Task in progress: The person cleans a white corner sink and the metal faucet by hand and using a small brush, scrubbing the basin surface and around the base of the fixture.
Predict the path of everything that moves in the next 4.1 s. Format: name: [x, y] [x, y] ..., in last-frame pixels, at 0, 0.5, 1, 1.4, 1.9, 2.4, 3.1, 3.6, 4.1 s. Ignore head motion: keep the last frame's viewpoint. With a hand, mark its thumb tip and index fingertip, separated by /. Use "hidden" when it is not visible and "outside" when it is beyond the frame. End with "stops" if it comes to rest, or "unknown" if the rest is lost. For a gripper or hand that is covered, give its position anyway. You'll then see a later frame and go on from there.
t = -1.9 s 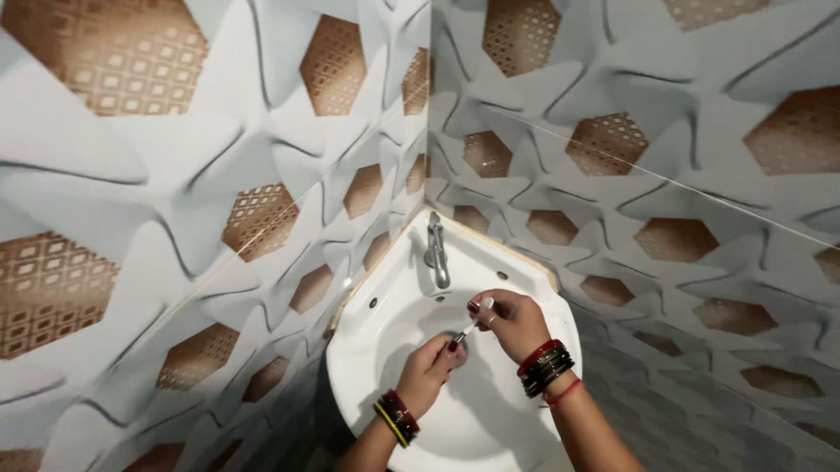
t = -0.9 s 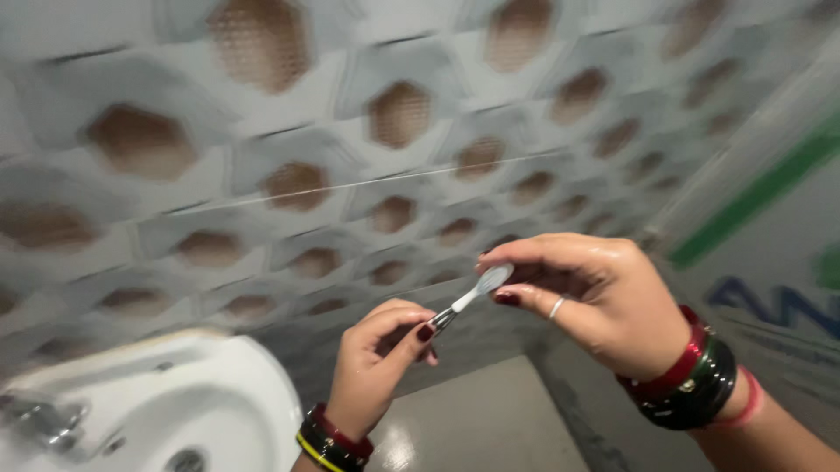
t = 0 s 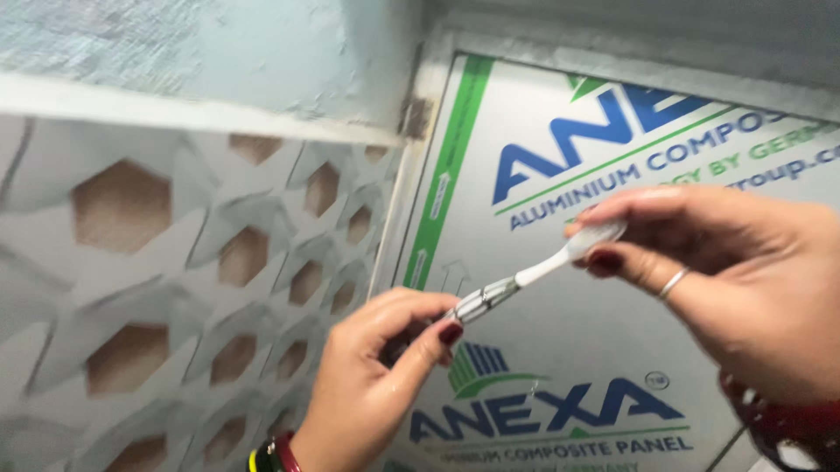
white and black toothbrush: [487, 299] [602, 67] outside outside [647, 18] [658, 32] [640, 35] [635, 29] hidden
left hand: [449, 336]/[460, 320] [520, 134]/[524, 109] [571, 13]/outside [614, 34]/[608, 22] [592, 46]/[600, 28] [596, 45]/[596, 20] [599, 34]/[594, 24] [588, 26]/[584, 6] [245, 140]/[237, 72]
right hand: [606, 255]/[583, 220] [711, 13]/outside outside outside outside outside [692, 27]/[692, 22] outside [306, 157]/[289, 124]

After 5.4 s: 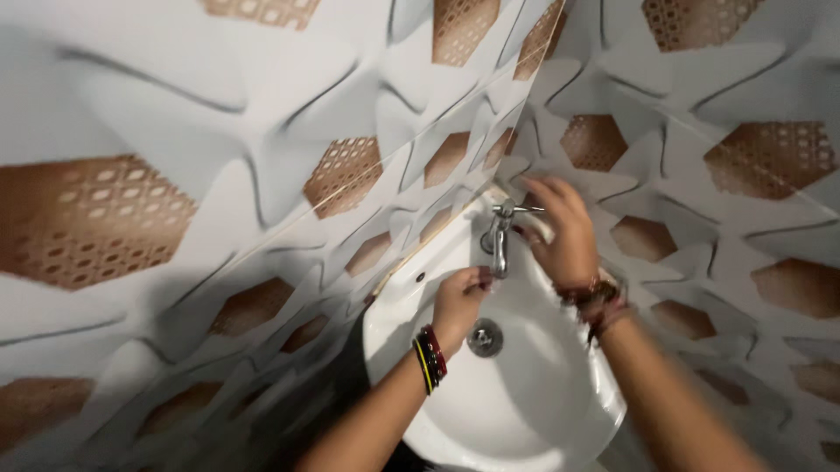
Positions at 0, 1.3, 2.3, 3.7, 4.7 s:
chrome faucet lever handle: [517, 210] [434, 191] stops
left hand: [483, 287]/[490, 273] [415, 244]/[419, 220] [368, 321]/[391, 279] [364, 340]/[364, 327] [410, 427]/[452, 386]
right hand: [535, 232]/[535, 193] [479, 240]/[472, 236] [440, 260]/[429, 254] [358, 307]/[343, 301] [411, 435]/[414, 429]

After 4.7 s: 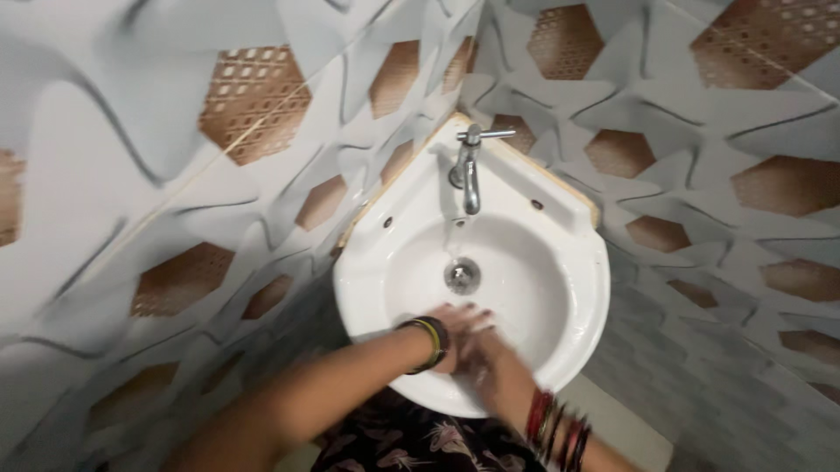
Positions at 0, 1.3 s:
left hand: [458, 360]/[498, 320] [479, 207]/[496, 202]
right hand: [461, 372]/[464, 364] [513, 192]/[502, 183]

